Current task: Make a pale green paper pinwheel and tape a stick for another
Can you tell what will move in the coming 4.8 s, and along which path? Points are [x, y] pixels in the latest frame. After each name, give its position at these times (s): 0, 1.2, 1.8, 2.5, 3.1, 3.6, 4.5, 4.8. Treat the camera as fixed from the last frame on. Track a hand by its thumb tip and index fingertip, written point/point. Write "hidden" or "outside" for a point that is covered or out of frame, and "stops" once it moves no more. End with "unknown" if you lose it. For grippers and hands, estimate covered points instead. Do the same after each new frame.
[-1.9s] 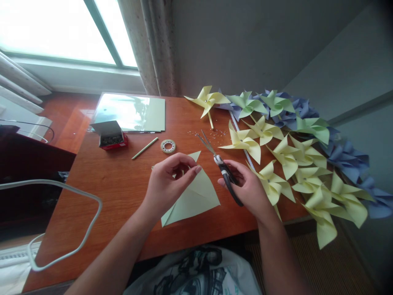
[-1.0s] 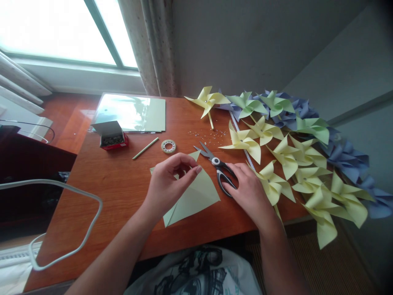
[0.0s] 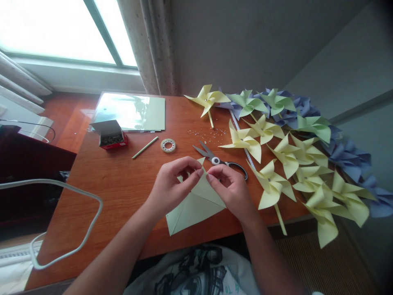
pale green paper square with diagonal cuts: [191, 192] [201, 175] [204, 176] [202, 180] [188, 180] [190, 188] [186, 187] [185, 188]
left hand: [204, 172]/[202, 174] [179, 152]/[181, 149] [184, 156]/[186, 148] [188, 156]/[190, 152] [187, 157]/[186, 160] [198, 168]/[198, 171] [200, 165]/[199, 168] [199, 164]/[199, 167]
right hand: [207, 176]/[206, 177] [231, 167]/[230, 166] [236, 168]/[237, 167] [236, 172]/[233, 173] [223, 182]/[222, 182] [200, 158]/[198, 155] [202, 163]/[196, 166] [202, 162]/[196, 166]

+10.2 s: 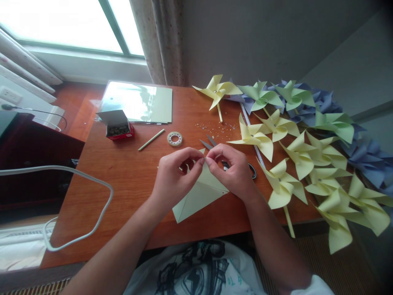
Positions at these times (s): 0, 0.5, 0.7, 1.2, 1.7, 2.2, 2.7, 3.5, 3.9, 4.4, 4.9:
black and white scissors: [225, 163] [225, 163] [225, 163] [225, 163] [225, 163] [225, 163] [225, 163] [225, 163] [225, 163] [227, 160] [235, 171]
right hand: [208, 160]/[209, 164] [207, 159]/[208, 164] [208, 158]/[208, 162] [208, 159]/[208, 164] [207, 158]/[206, 163] [206, 159]/[202, 159] [207, 163]/[199, 157] [209, 158]/[210, 160] [215, 155]/[213, 156] [231, 174]/[234, 160] [230, 189]/[232, 162]

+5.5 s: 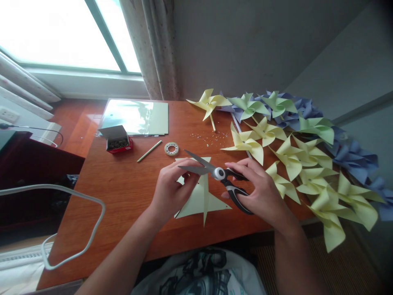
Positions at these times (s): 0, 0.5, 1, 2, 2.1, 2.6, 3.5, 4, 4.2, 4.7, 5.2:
black and white scissors: [222, 175] [222, 176] [225, 167] [217, 160] stops
pale green paper square with diagonal cuts: [198, 186] [199, 186] [197, 187] [188, 190] [189, 190] [190, 190] [193, 194] [196, 191] [200, 175] [204, 171] [193, 180]
left hand: [197, 172]/[205, 174] [198, 171]/[205, 173] [202, 170]/[203, 173] [205, 172]/[200, 174] [205, 172]/[200, 174] [203, 170]/[197, 174] [205, 172]/[202, 174] [204, 169]/[203, 173] [198, 164]/[199, 163] [191, 158]/[187, 153] [188, 159]/[186, 162]
right hand: [223, 191]/[224, 165] [225, 190]/[225, 166] [219, 182]/[222, 164] [221, 174]/[223, 163] [222, 173]/[225, 162] [225, 174]/[227, 162] [208, 176]/[207, 178] [214, 168]/[214, 172] [229, 162]/[225, 164] [237, 164]/[232, 166] [235, 165]/[233, 166]

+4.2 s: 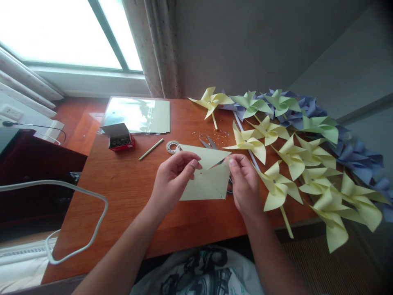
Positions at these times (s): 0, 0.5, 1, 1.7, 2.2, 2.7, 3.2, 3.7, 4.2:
pale green paper square with diagonal cuts: [201, 173] [205, 170] [195, 178] [194, 188] [199, 181] [193, 181] stops
left hand: [200, 162]/[200, 162] [193, 156]/[188, 151] [189, 157]/[187, 160] [203, 163]/[205, 164] [209, 156]/[210, 160] [206, 156]/[206, 158] stops
right hand: [231, 160]/[227, 162] [239, 162]/[234, 164] [237, 163]/[235, 164] [206, 156]/[204, 158] [212, 151]/[210, 150] [208, 154]/[205, 155] stops

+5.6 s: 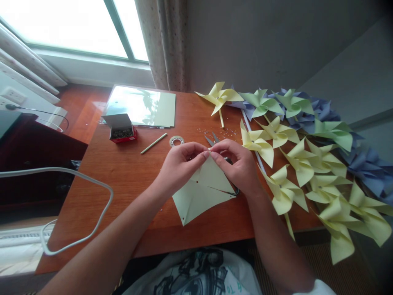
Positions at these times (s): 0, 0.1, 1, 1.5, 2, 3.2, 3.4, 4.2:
left hand: [214, 155]/[212, 157] [214, 155]/[212, 158] [211, 156]/[210, 157] [214, 158]/[211, 158] [211, 156]/[210, 159] [205, 156]/[208, 159] stops

